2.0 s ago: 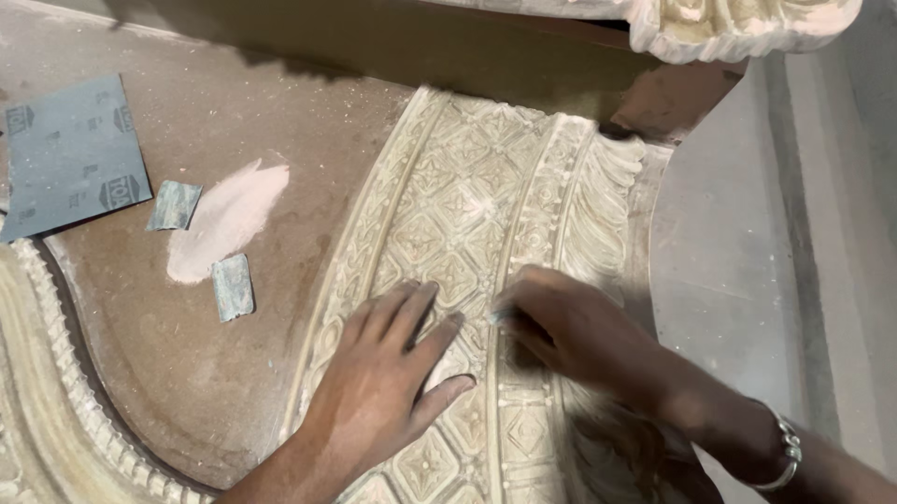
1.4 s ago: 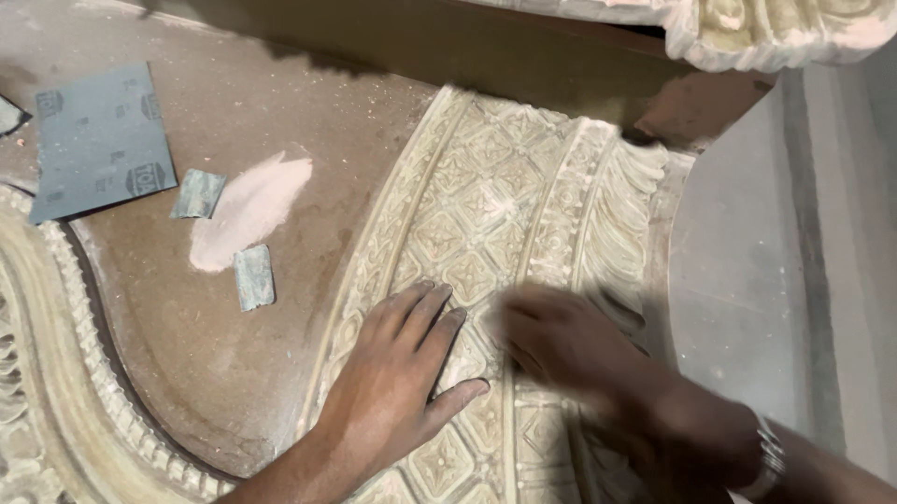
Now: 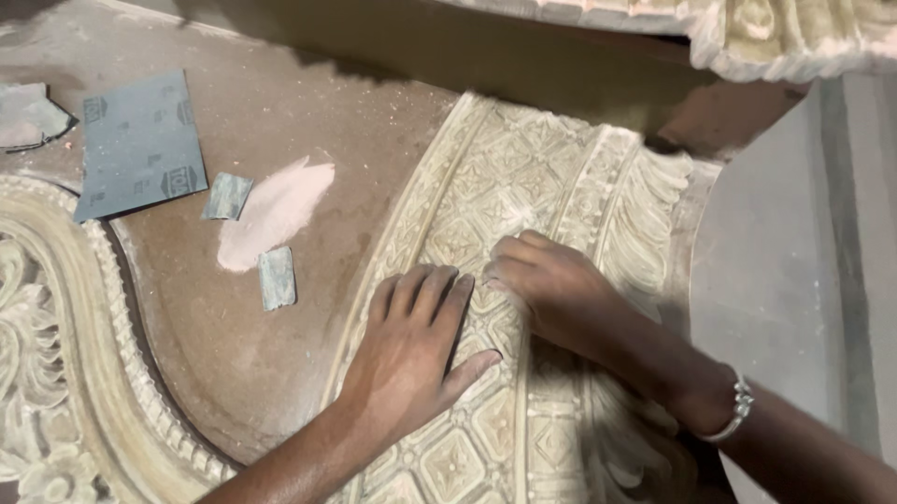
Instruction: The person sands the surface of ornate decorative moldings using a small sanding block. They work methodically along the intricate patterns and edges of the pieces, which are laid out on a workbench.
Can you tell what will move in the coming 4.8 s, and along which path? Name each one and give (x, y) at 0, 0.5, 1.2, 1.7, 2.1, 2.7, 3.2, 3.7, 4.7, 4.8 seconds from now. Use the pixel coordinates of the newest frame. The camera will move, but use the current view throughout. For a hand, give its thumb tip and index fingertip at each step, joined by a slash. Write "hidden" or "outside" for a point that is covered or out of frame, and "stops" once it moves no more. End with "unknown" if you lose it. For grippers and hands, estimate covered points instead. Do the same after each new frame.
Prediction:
small folded gray-blue sandpaper piece: (489, 277) (500, 263) (486, 265) (487, 276) (496, 264) (473, 270) (567, 227) (620, 255) (559, 184) (549, 180)
left hand: (495, 360)/(459, 283) (492, 357)/(474, 295) (486, 350)/(462, 298) (483, 351)/(448, 288) (483, 352)/(448, 286) (486, 356)/(443, 270) (490, 353)/(454, 274) (509, 323)/(475, 271) (519, 265)/(518, 197) (529, 252)/(516, 200)
right hand: (512, 300)/(502, 290) (506, 268)/(508, 261) (494, 290)/(487, 278) (509, 281)/(490, 284) (490, 279)/(496, 273) (480, 280)/(488, 281) (553, 239)/(560, 229) (621, 272)/(638, 273) (556, 182)/(561, 179) (553, 188)/(557, 182)

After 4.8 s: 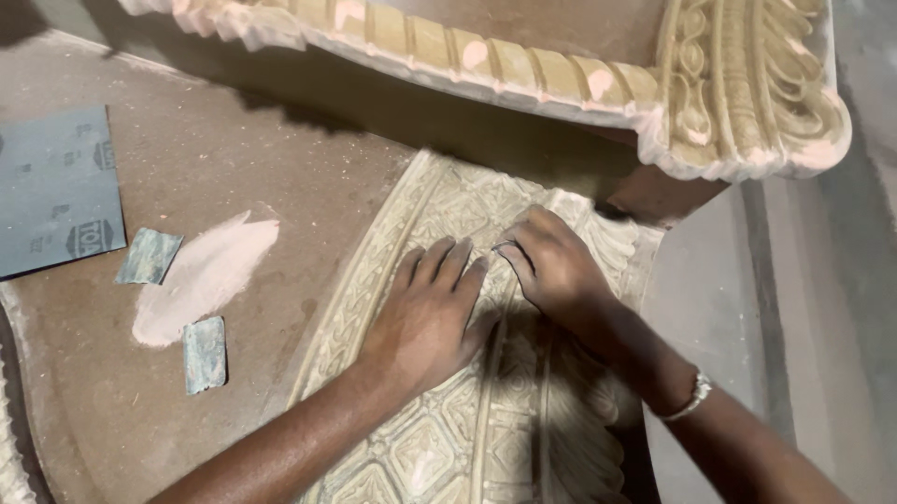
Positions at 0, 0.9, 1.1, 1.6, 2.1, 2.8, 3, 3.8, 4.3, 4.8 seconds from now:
small folded gray-blue sandpaper piece: (505, 245) (501, 230) (494, 230) (510, 239) (499, 238) (510, 252) (502, 254) (507, 280) (559, 256) (531, 219)
left hand: (484, 323)/(471, 265) (489, 309)/(464, 250) (489, 310)/(462, 249) (496, 304)/(471, 247) (496, 303)/(452, 238) (496, 317)/(477, 257) (495, 321)/(458, 253) (496, 319)/(460, 251) (498, 301)/(494, 246) (520, 269)/(506, 216)
right hand: (508, 254)/(512, 246) (500, 239)/(508, 235) (521, 247)/(507, 231) (504, 247)/(506, 239) (489, 254)/(489, 246) (509, 258)/(518, 255) (501, 261)/(508, 256) (504, 286)/(507, 283) (563, 262)/(574, 263) (539, 221)/(540, 216)

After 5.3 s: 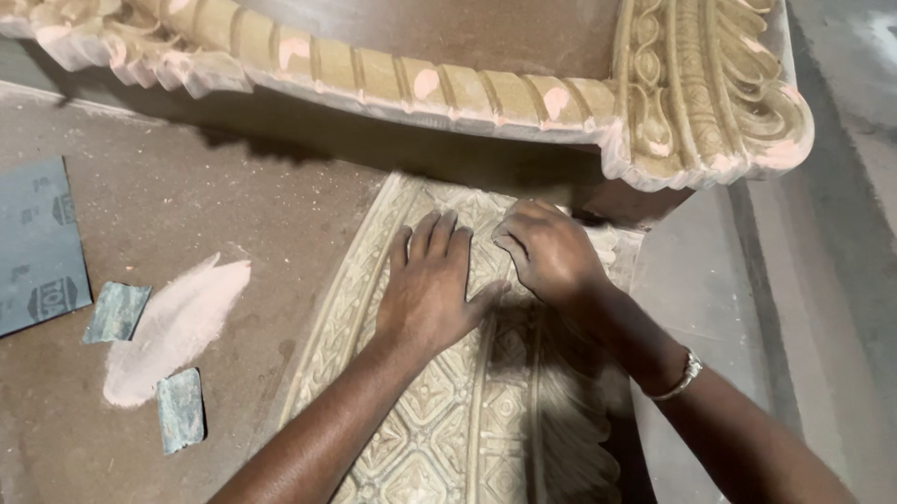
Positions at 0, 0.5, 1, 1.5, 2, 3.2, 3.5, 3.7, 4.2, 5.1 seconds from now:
small folded gray-blue sandpaper piece: (502, 232) (518, 218) (504, 235) (498, 226) (481, 235) (504, 204) (489, 210) (483, 215) (485, 211) (456, 187)
left hand: (501, 289)/(457, 231) (505, 286)/(465, 228) (503, 287)/(477, 229) (502, 291)/(460, 237) (517, 319)/(463, 235) (502, 278)/(471, 221) (500, 280)/(450, 219) (499, 279)/(451, 214) (501, 278)/(451, 211) (492, 268)/(438, 197)
right hand: (504, 238)/(509, 231) (516, 230)/(521, 225) (498, 241)/(505, 237) (499, 222)/(505, 220) (501, 240)/(486, 226) (504, 211)/(510, 202) (498, 215)/(496, 215) (508, 221)/(494, 209) (485, 218)/(490, 217) (469, 201)/(465, 195)

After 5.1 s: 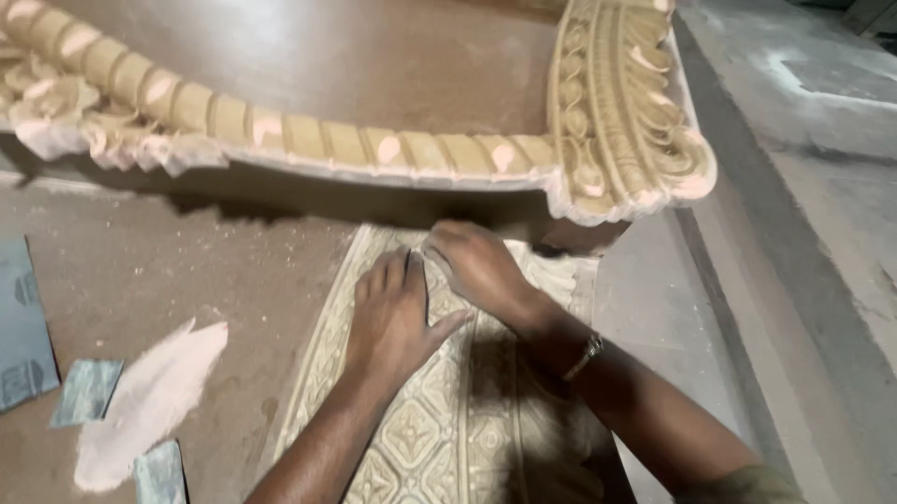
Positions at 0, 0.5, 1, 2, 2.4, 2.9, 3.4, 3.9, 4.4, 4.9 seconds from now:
small folded gray-blue sandpaper piece: (428, 246) (438, 241) (435, 250) (480, 255) (520, 276) (473, 251) (491, 248) (488, 265) (456, 252) (451, 258)
left hand: (468, 321)/(411, 257) (462, 314)/(410, 254) (465, 318)/(408, 254) (465, 310)/(440, 258) (472, 287)/(447, 245) (462, 286)/(445, 252) (459, 290)/(448, 254) (452, 288)/(449, 258) (443, 284)/(428, 251) (433, 281)/(427, 248)
right hand: (441, 259)/(436, 253) (457, 252)/(439, 234) (461, 254)/(438, 241) (470, 259)/(472, 247) (505, 282)/(517, 264) (491, 255)/(482, 244) (501, 260)/(486, 241) (494, 270)/(484, 253) (474, 267)/(457, 256) (485, 268)/(453, 257)

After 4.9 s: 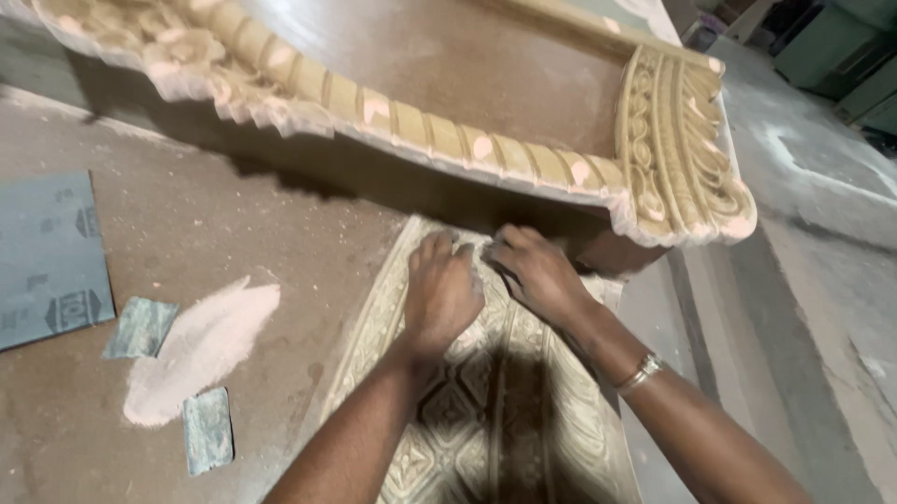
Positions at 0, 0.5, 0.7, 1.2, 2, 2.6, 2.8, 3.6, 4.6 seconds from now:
small folded gray-blue sandpaper piece: (491, 255) (482, 246) (501, 240) (489, 254) (493, 254) (524, 258) (513, 263) (464, 226) (431, 256)
left hand: (467, 276)/(464, 245) (454, 273)/(457, 244) (457, 272)/(459, 247) (458, 279)/(459, 250) (470, 282)/(473, 252) (480, 270)/(457, 232) (482, 272)/(459, 229) (460, 260)/(434, 230) (427, 283)/(412, 248)
right hand: (520, 269)/(493, 254) (489, 252)/(490, 249) (494, 249)/(492, 241) (499, 259)/(488, 243) (499, 257)/(504, 259) (532, 262)/(533, 251) (514, 268)/(514, 261) (479, 232)/(462, 220) (455, 252)/(435, 242)

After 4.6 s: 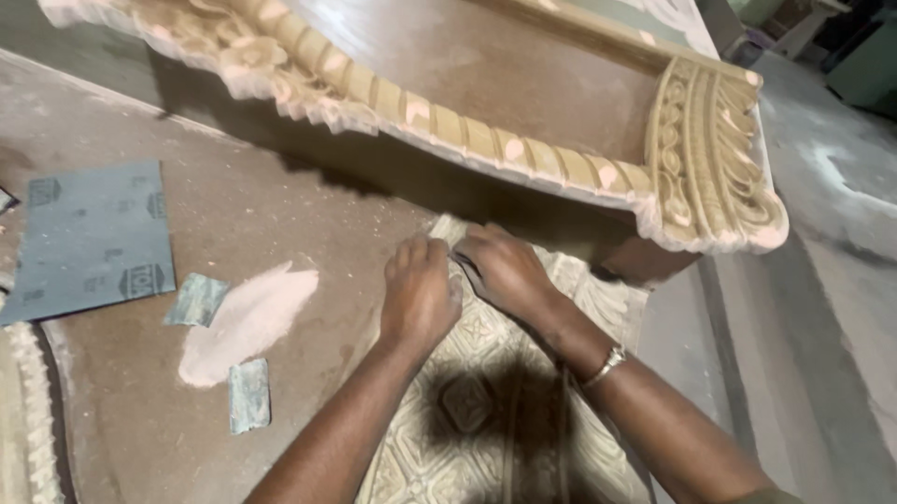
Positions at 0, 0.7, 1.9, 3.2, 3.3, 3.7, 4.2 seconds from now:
small folded gray-blue sandpaper piece: (458, 256) (463, 250) (476, 269) (463, 266) (487, 288) (497, 272) (525, 268)
left hand: (453, 283)/(441, 248) (451, 283)/(439, 242) (450, 285)/(446, 251) (452, 285)/(450, 256) (451, 287)/(459, 269) (454, 294)/(469, 285) (458, 302)/(473, 281)
right hand: (482, 253)/(463, 243) (473, 248)/(465, 248) (484, 269)/(476, 260) (492, 280)/(476, 270) (496, 287)/(479, 278) (494, 286)/(495, 281) (516, 274)/(521, 272)

